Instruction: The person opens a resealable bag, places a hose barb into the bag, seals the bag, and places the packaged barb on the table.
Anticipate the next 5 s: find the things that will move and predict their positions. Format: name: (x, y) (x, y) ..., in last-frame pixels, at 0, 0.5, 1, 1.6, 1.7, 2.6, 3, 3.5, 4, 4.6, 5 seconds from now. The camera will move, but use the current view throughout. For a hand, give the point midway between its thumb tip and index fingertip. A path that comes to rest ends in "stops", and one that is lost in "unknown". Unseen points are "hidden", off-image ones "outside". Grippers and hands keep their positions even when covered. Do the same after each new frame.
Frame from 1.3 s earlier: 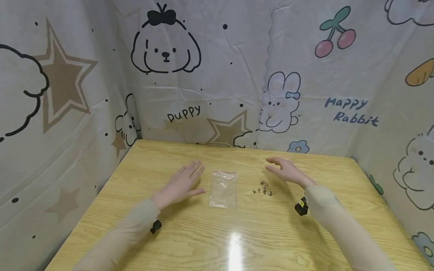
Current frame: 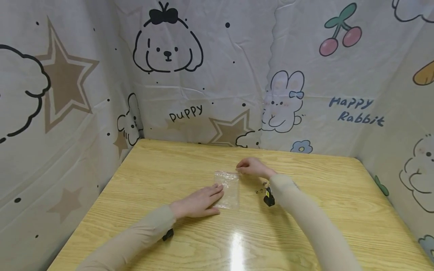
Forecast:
left hand: (221, 199) (222, 198) (222, 197) (222, 196) (221, 196) (219, 195) (218, 195) (219, 194) (222, 190) (230, 189) (230, 188)
right hand: (237, 168) (236, 173) (239, 175) (239, 179) (239, 179) (239, 185) (239, 185) (240, 190) (239, 189) (237, 189) (235, 188)

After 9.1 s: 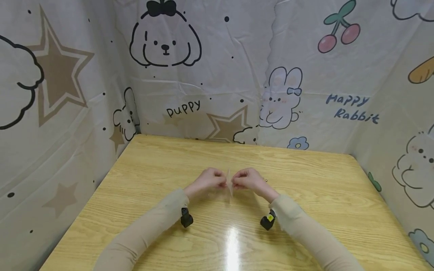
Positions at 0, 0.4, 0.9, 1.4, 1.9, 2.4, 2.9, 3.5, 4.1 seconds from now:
clear resealable plastic bag: (227, 190) (226, 187) (224, 185) (225, 185) (228, 182) (229, 181) (229, 181) (228, 179) (225, 177)
left hand: (225, 181) (223, 179) (218, 178) (218, 179) (227, 171) (231, 176) stops
right hand: (232, 179) (234, 178) (238, 177) (239, 176) (238, 175) (236, 174) (235, 174) (237, 175) (244, 168)

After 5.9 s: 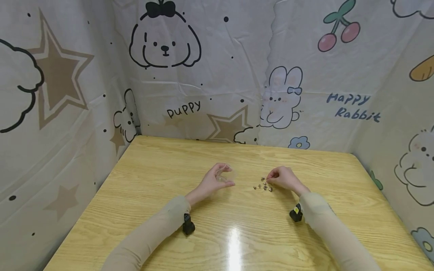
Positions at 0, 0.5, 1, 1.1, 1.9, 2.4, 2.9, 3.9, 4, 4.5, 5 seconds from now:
small metal hose barb: (267, 180) (268, 181) (259, 172) (254, 171) (229, 170) hidden hidden hidden hidden hidden hidden
small metal hose barb: (271, 188) (271, 188) (271, 188) (271, 188) (271, 188) (271, 188) (271, 188) (270, 188) (270, 187) (266, 180) (249, 172)
right hand: (266, 179) (267, 180) (258, 171) (253, 169) (231, 169) (242, 167) (266, 178) (268, 186) (268, 185) (265, 180) (248, 172)

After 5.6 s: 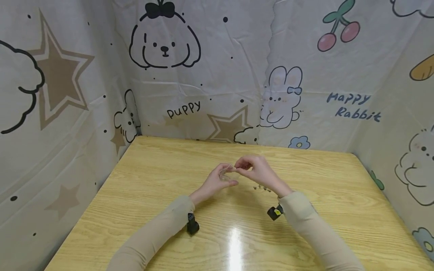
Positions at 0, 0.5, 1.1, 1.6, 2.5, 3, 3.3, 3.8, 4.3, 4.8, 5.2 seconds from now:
small metal hose barb: (269, 190) (269, 190) (269, 190) (269, 190) (267, 187) (254, 174) (243, 169) (234, 169) hidden hidden hidden
right hand: (235, 168) (247, 167) (265, 182) (267, 188) (266, 185) (253, 174) (243, 169) (234, 168) (254, 168) (263, 173) (263, 176)

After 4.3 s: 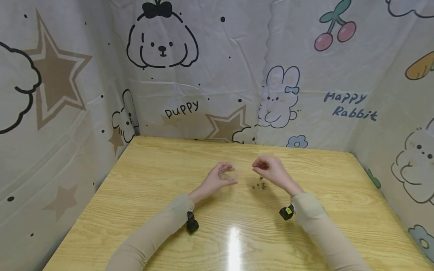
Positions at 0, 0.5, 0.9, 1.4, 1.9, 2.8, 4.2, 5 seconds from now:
small metal hose barb: (261, 178) (261, 178) (261, 177) (261, 176) (256, 170) (237, 168) hidden hidden
right hand: (252, 167) (261, 172) (261, 175) (260, 175) (255, 170) (237, 167) (261, 180) (253, 172)

